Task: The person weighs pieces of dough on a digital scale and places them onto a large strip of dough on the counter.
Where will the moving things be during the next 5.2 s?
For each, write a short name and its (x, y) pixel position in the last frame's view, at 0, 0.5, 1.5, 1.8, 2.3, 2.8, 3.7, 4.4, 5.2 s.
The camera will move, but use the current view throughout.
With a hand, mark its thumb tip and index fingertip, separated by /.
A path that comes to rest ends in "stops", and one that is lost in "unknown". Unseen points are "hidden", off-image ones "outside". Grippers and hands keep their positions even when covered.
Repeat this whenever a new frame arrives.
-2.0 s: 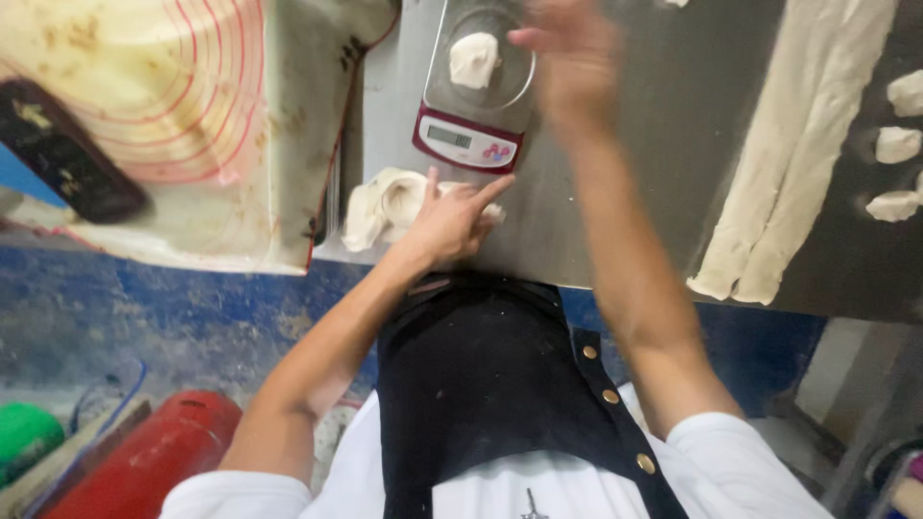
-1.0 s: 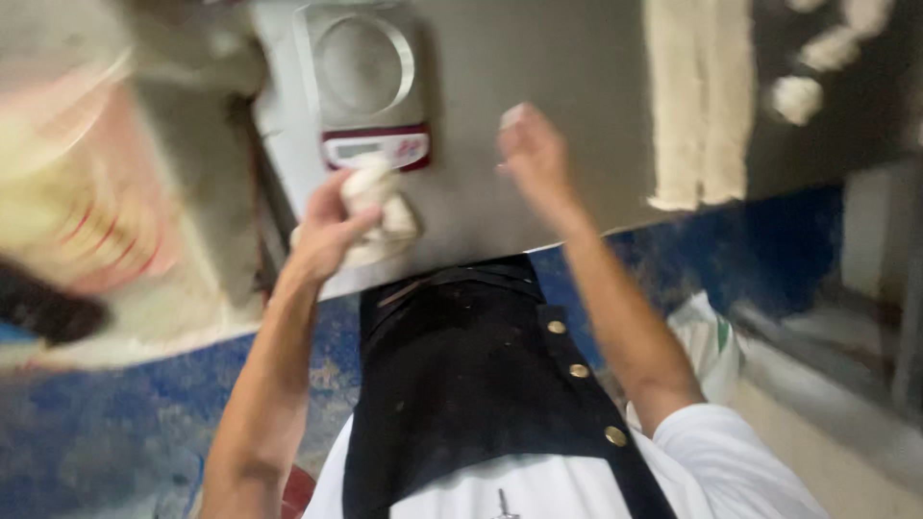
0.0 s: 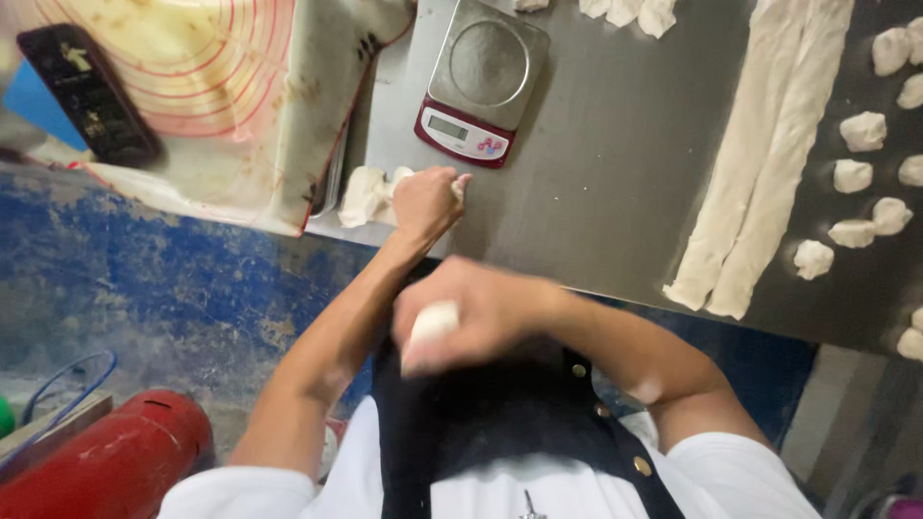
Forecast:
long lump of dough: (392, 196) (447, 214) (462, 210) (453, 209) (430, 205) (446, 211) (459, 193) (430, 200) (442, 204)
small dough piece: (434, 326) (531, 52) (531, 52) (531, 52) (531, 52) (510, 74) hidden (860, 182) (860, 182)
small dough piece: hidden hidden hidden hidden hidden hidden hidden (489, 189) (515, 61)
left hand: (460, 187)/(455, 189) (450, 201)/(450, 189) (490, 203)/(495, 195) (476, 188)/(463, 175) (473, 199)/(473, 217) (475, 179)/(479, 150) (462, 174)/(469, 181) (487, 206)/(494, 188) (473, 190)/(471, 141)
right hand: (442, 337)/(426, 308) (464, 205)/(465, 187) (516, 184)/(513, 185) (498, 114)/(521, 67) (483, 195)/(483, 186) (490, 79)/(507, 31) (598, 172)/(595, 165) (486, 174)/(492, 172) (498, 133)/(505, 96)

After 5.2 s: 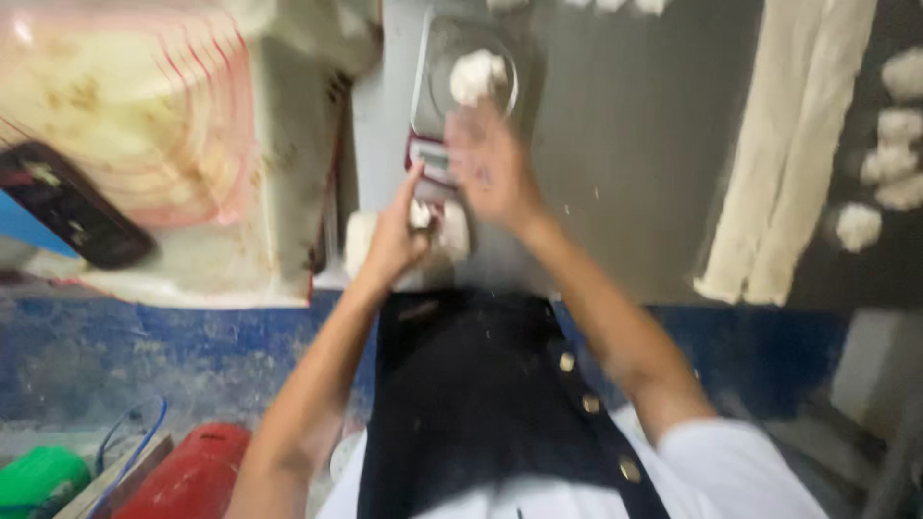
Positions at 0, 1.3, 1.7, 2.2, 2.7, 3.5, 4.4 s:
long lump of dough: (411, 234) (382, 239) (374, 243) (423, 256) (426, 245) (390, 248) (397, 234)
small dough piece: (477, 76) (477, 76) (477, 76) (478, 79) (615, 121) (920, 215) (920, 215)
small dough piece: hidden hidden hidden hidden hidden (472, 192) (474, 76)
left hand: (442, 213)/(431, 164) (447, 216)/(450, 233) (451, 224)/(459, 224) (518, 263)/(529, 235) (497, 249)/(496, 235) (481, 250)/(473, 202) (463, 205)/(462, 195)
right hand: (451, 158)/(451, 119) (448, 229)/(444, 208) (499, 128)/(496, 117) (462, 84)/(478, 50) outside (455, 184)/(468, 185) (463, 139)/(466, 116)

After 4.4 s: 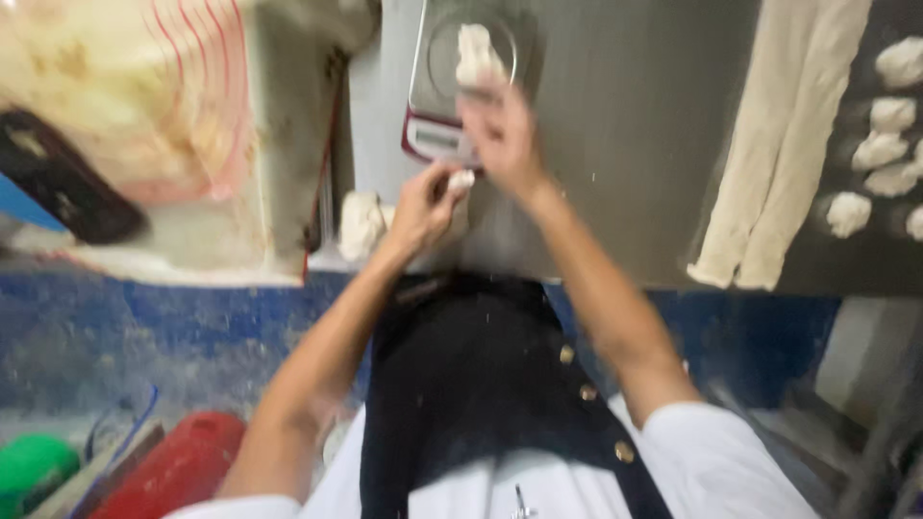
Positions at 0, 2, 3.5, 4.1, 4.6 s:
long lump of dough: (397, 219) (403, 236) (386, 221) (390, 222) (379, 230)
small dough piece: hidden hidden (459, 79) (459, 79) (449, 96)
left hand: (463, 192)/(462, 182) (470, 233)/(468, 210) (453, 195)/(455, 177) (475, 196)/(477, 182) (436, 196)/(416, 152)
right hand: (466, 122)/(469, 99) (885, 101)/(897, 104) (456, 189)/(452, 153) (476, 169)/(478, 172) (445, 141)/(456, 103)

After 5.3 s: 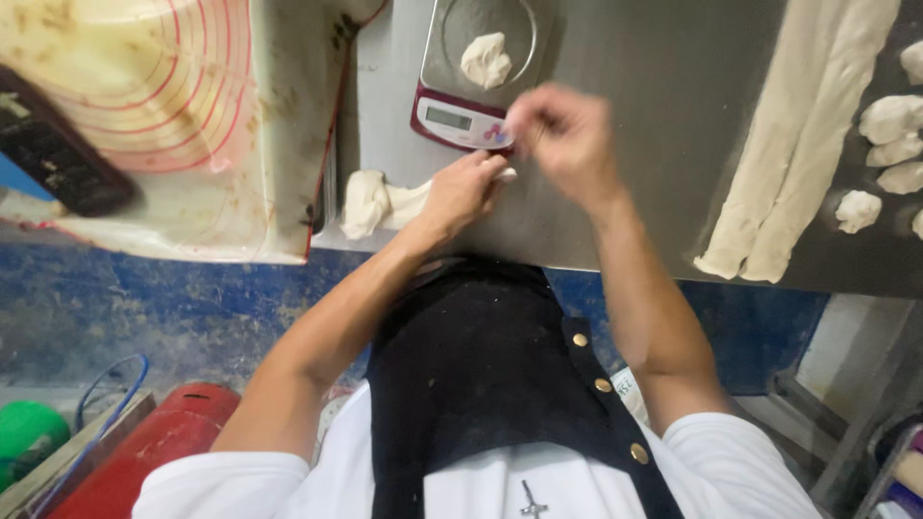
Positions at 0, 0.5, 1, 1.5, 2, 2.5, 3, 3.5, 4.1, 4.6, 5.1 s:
long lump of dough: (404, 202) (406, 206) (399, 202) (431, 206) (426, 200) (420, 209) (409, 201) (407, 187) (407, 197) (400, 205) (417, 214)
small dough piece: hidden hidden hidden hidden hidden (500, 172) (476, 281) (501, 49) (501, 49) (501, 49) (487, 65)
left hand: (499, 186)/(499, 175) (482, 187)/(480, 174) (486, 194)/(492, 178) (483, 219)/(484, 168) (473, 194)/(478, 183) (491, 200)/(498, 170) (482, 188)/(473, 184) (462, 169)/(464, 156) (489, 183)/(485, 180) (480, 216)/(487, 181) (493, 74)/(503, 41)
right hand: (512, 126)/(509, 131) (482, 113)/(491, 95) (499, 170)/(500, 166) (487, 66)/(485, 35) (875, 64)/(877, 59) (479, 173)/(484, 156) (470, 286)/(453, 280) (474, 172)/(471, 146) (521, 167)/(523, 172) (521, 73)/(528, 38) (500, 60)/(502, 52)

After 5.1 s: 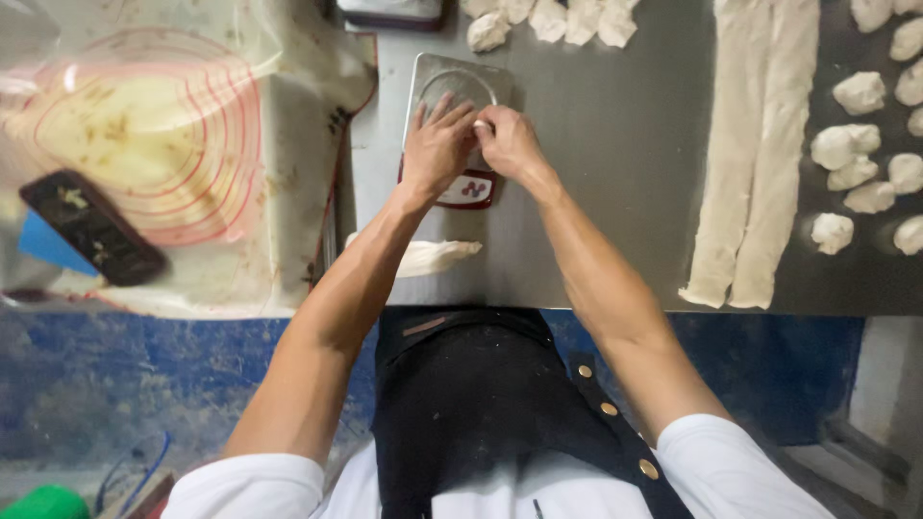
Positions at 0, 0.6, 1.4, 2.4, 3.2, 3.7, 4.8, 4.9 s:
small dough piece: (464, 130) (464, 124) (469, 135) hidden (863, 228) stops
small dough piece: hidden hidden hidden hidden (477, 211) (439, 343) (470, 117) (470, 117)
left hand: (470, 136)/(476, 109) (467, 109)/(468, 99) (460, 206)/(453, 207) (448, 253)/(446, 220) (474, 236)/(480, 214) (472, 231)/(470, 230) (474, 242)/(475, 237) (478, 243)/(473, 239)
right hand: (476, 125)/(477, 118) (488, 133)/(476, 112) (453, 145)/(462, 111) (818, 165)/(840, 155) (452, 210)/(462, 202) (450, 315)/(443, 311) (485, 229)/(486, 228) (494, 203)/(493, 197)

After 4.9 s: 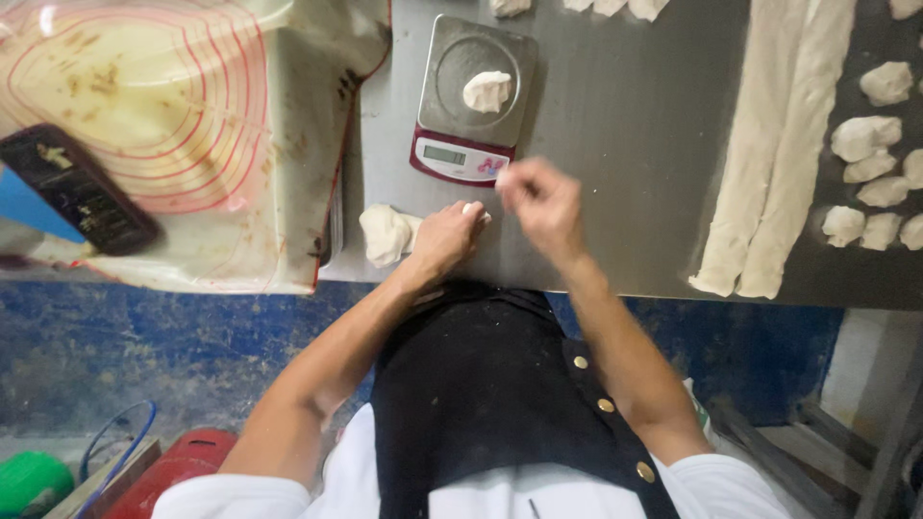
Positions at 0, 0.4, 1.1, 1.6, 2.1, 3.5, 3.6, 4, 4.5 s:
long lump of dough: (405, 232) (400, 223) (401, 219) (406, 228) (418, 224) (466, 221) (478, 222) (441, 225) (428, 226)
small dough piece: hidden hidden hidden hidden hidden hidden (495, 196) (485, 237) (493, 76)
left hand: (482, 222)/(478, 217) (447, 210)/(438, 189) (466, 207)/(468, 198) (470, 243)/(477, 211) (407, 232)/(370, 201) (493, 239)/(482, 212) (495, 235)/(487, 206) (464, 212)/(464, 211) (444, 244)/(423, 214)
right hand: (505, 183)/(504, 176) (478, 142)/(488, 107) (478, 197)/(477, 195) (458, 104)/(478, 61) (770, 66)/(780, 59) (493, 178)/(492, 176) (480, 183)/(484, 187) (467, 234)/(463, 240) (492, 136)/(484, 121)

